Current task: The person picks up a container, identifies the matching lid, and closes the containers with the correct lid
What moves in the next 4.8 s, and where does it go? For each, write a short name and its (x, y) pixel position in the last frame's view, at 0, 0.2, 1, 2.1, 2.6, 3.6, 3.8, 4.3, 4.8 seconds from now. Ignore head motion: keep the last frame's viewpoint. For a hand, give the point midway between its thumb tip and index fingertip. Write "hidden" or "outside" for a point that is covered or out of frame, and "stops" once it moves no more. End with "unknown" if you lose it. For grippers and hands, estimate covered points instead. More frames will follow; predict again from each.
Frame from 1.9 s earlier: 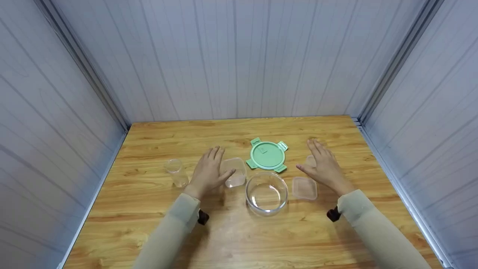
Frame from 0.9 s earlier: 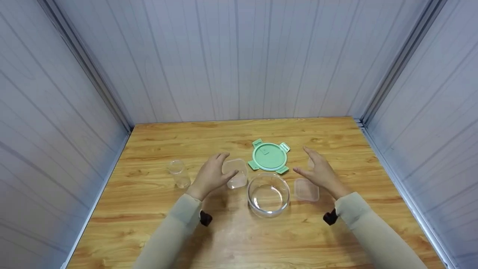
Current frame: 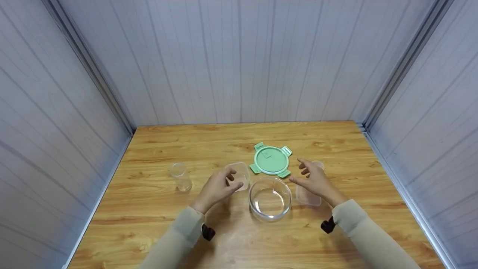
left hand: (237, 177) (238, 180) (245, 192) (251, 196) stops
right hand: (291, 167) (289, 169) (283, 179) (280, 189) (280, 190) (279, 189) (280, 186) (282, 177) (286, 168)

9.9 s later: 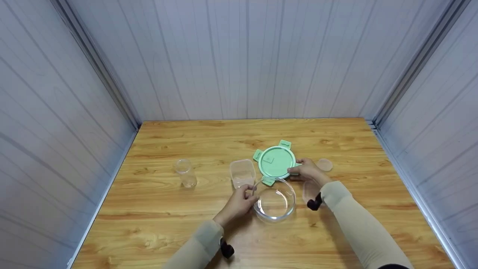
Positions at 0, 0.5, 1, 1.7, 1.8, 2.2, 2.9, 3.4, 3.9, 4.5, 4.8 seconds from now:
round green lid with four tabs: (277, 162) (277, 161) (279, 159) (281, 153) (281, 153) (283, 150) (282, 150) (278, 156) (276, 161) (276, 165) (277, 166)
left hand: (256, 193) (255, 193) (255, 192) (250, 182) (250, 180) (248, 166) (249, 152) (254, 152) (256, 156) (257, 166) (258, 168)
right hand: (287, 166) (286, 165) (289, 162) (291, 157) (292, 156) (294, 155) (295, 157) (293, 160) (291, 163) stops

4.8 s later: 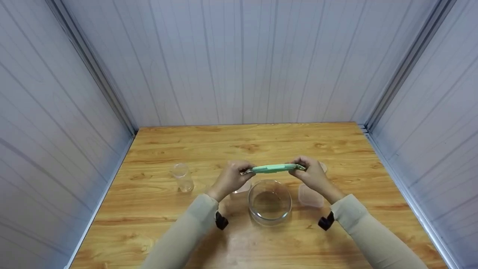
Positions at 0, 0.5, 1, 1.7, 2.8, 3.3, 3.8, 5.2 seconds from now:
round green lid with four tabs: (273, 168) (273, 168) (273, 171) (274, 178) (277, 181) (275, 188) (273, 197) (271, 200)
left hand: (254, 170) (254, 171) (253, 172) (255, 175) (252, 179) (251, 185) (248, 193) (250, 197)
right hand: (286, 168) (289, 164) (290, 158) (286, 173) (290, 172) (288, 178) (285, 185) (283, 192)

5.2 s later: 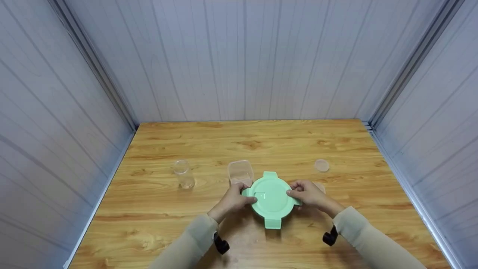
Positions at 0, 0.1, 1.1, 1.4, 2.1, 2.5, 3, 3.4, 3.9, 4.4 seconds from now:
right hand: (285, 190) (285, 190) (293, 193) (292, 194) (291, 195) (289, 195) (287, 193) (280, 182) (271, 180) (268, 181)

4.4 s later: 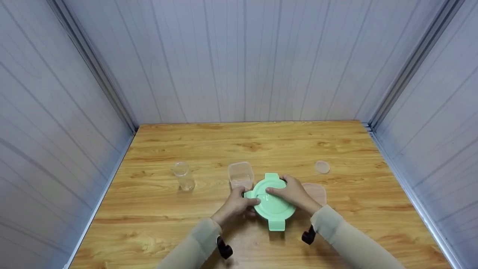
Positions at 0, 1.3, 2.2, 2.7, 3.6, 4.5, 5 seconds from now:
right hand: (268, 183) (268, 182) (269, 183) (269, 182) (273, 176) (275, 179) (285, 181)

